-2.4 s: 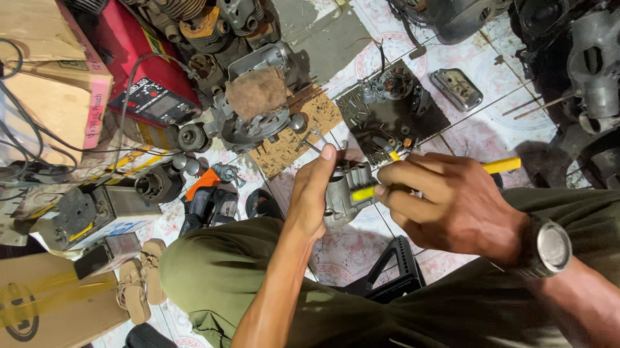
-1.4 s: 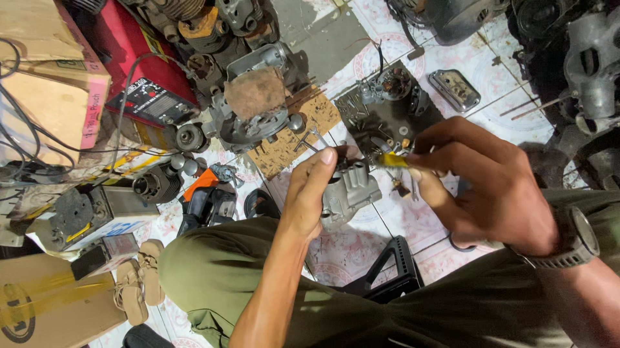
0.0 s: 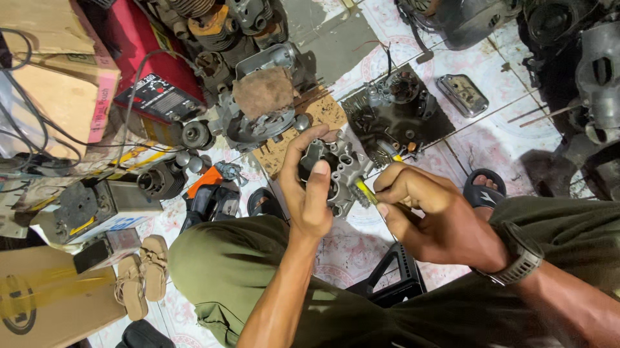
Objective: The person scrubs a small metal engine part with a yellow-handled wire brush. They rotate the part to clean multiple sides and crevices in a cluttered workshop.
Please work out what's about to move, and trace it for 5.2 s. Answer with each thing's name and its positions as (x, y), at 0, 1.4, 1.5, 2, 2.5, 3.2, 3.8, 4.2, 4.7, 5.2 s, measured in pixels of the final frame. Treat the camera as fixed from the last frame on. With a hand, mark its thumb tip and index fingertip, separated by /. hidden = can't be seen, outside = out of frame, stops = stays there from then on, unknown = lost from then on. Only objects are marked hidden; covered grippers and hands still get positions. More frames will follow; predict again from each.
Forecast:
small gray metal carburetor body: (336, 176) (337, 177) (333, 174) (352, 176) (342, 172) (349, 174) (345, 167) (345, 172) (354, 177) (349, 176)
yellow-handled wire brush: (387, 206) (385, 199) (386, 201) (407, 185) (395, 194) (396, 186) (392, 182) (393, 182) (427, 170) (397, 194)
left hand: (322, 164)/(325, 129) (319, 172)/(318, 134) (316, 169)/(311, 133) (342, 173)/(340, 135) (321, 165)/(322, 130) (345, 166)/(341, 136) (329, 162)/(326, 135) (333, 164)/(327, 135) (333, 162)/(335, 134) (339, 170)/(336, 137)
right hand: (381, 209)/(388, 205) (375, 206)/(381, 206) (376, 209)/(388, 210) (396, 188)/(388, 181) (390, 199)/(393, 200) (390, 196)/(385, 183) (389, 187)/(393, 189) (389, 187)/(392, 189) (415, 175)/(428, 178) (390, 199)/(398, 200)

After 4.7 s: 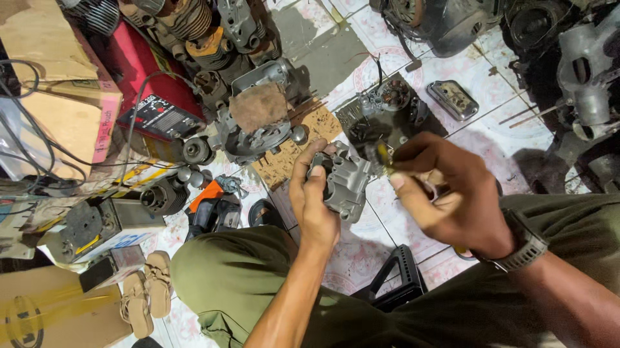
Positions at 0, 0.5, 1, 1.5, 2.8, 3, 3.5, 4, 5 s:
yellow-handled wire brush: (405, 172) (379, 197) (405, 177) (417, 168) (431, 177) (428, 175) (437, 175) (422, 180) (443, 184)
left hand: (320, 170)/(322, 143) (324, 176)/(322, 146) (334, 185)/(318, 147) (359, 195)/(320, 143) (332, 175)/(338, 146) (332, 176)/(338, 146) (322, 172)/(329, 142) (337, 164)/(341, 141) (323, 159)/(334, 136)
right hand: (394, 178)/(407, 180) (373, 202)/(380, 202) (393, 187)/(401, 177) (404, 175)/(406, 161) (408, 181)/(381, 186) (404, 183)/(379, 183) (405, 182)/(399, 184) (393, 183)/(394, 193) (405, 182)/(400, 193)

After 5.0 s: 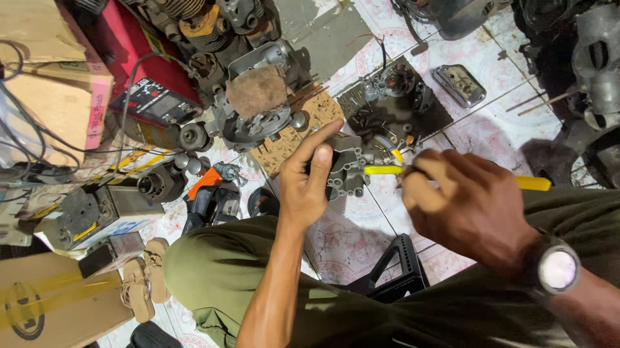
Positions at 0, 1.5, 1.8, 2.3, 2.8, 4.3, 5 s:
small gray metal carburetor body: (343, 166) (336, 171) (331, 167) (336, 177) (341, 176) (352, 172) (349, 172)
yellow-handled wire brush: (455, 177) (459, 173) (431, 155) (422, 185) (415, 191) (422, 185) (420, 183)
left hand: (326, 149)/(338, 124) (305, 149)/(327, 129) (300, 151)/(321, 130) (313, 163)/(327, 138) (329, 165)/(336, 135) (340, 155)/(351, 133) (335, 153)/(345, 131)
right hand: (414, 174)/(408, 186) (417, 178)/(443, 189) (421, 161)/(430, 162) (395, 195)/(387, 196) (383, 194)/(391, 207) (401, 189)/(398, 200) (400, 185)/(391, 194)

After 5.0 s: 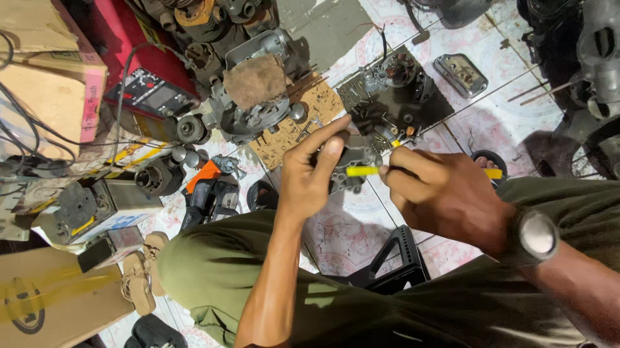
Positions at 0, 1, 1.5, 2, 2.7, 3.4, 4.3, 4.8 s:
small gray metal carburetor body: (351, 161) (349, 159) (344, 158) (354, 158) (340, 152) (328, 144) (328, 136) (333, 135)
yellow-handled wire brush: (423, 172) (418, 180) (435, 178) (435, 178) (426, 147) (399, 171) (395, 167) (434, 165)
left hand: (337, 142)/(347, 120) (334, 137)/(344, 118) (320, 142)/(334, 114) (338, 142)/(349, 116) (320, 129)/(332, 114) (313, 131)/(311, 110) (316, 132)/(302, 112) (312, 130)/(306, 109)
right hand: (404, 175)/(394, 183) (398, 180)/(385, 187) (397, 170)/(407, 188) (403, 182)/(400, 186) (421, 157)/(422, 141) (397, 175)/(403, 175) (404, 174)/(407, 181) (435, 177)/(439, 177)

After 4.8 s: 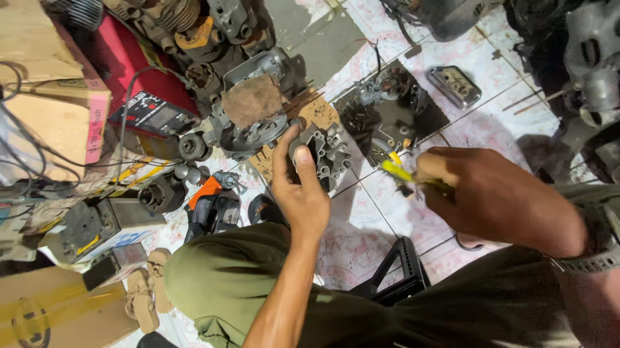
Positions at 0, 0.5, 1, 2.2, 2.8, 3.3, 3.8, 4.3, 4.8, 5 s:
small gray metal carburetor body: (322, 155) (320, 156) (313, 159) (310, 177) (313, 177) (315, 183) (328, 160) (331, 158) (315, 155) (306, 151)
yellow-handled wire brush: (422, 180) (416, 159) (394, 183) (422, 153) (414, 165) (410, 185) (430, 174) (413, 179) (387, 187) (378, 186)
left hand: (300, 151)/(295, 131) (297, 155)/(292, 128) (297, 158)/(282, 133) (282, 168)/(288, 139) (274, 169)/(300, 127) (276, 173)/(301, 134) (316, 176)/(318, 122) (332, 156)/(323, 124) (318, 150)/(304, 128) (304, 143)/(299, 125)
right hand: (424, 192)/(428, 192) (413, 173)/(416, 153) (399, 181)/(390, 193) (422, 163)/(428, 144) (417, 179)/(415, 158) (436, 197)/(414, 175) (421, 194)/(405, 178) (416, 196)/(391, 175) (381, 194)/(376, 189) (374, 194)/(365, 193)

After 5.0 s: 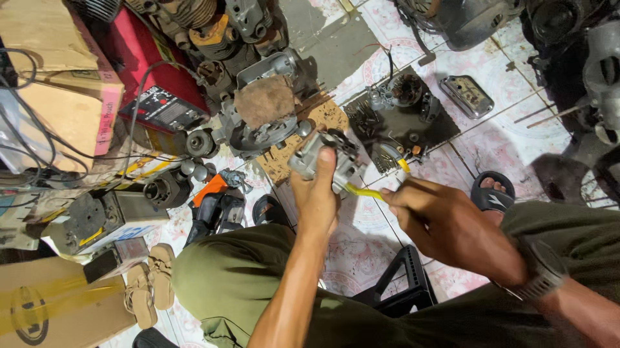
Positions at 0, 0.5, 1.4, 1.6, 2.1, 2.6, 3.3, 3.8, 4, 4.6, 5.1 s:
left hand: (328, 153)/(321, 134) (335, 153)/(326, 130) (339, 160)/(327, 132) (338, 162)/(328, 136) (340, 164)/(329, 136) (338, 165)/(326, 135) (337, 163)/(327, 136) (337, 168)/(326, 137) (342, 167)/(330, 137) (331, 162)/(324, 133) (331, 157)/(325, 132)
right hand: (395, 210)/(385, 207) (396, 212)/(391, 217) (391, 203)/(395, 215) (391, 208)/(389, 212) (391, 211)/(392, 217) (393, 211)/(393, 219) (394, 208)/(389, 213) (394, 209)/(393, 216) (393, 210)/(389, 211) (397, 218)/(393, 216) (398, 214)/(396, 215)

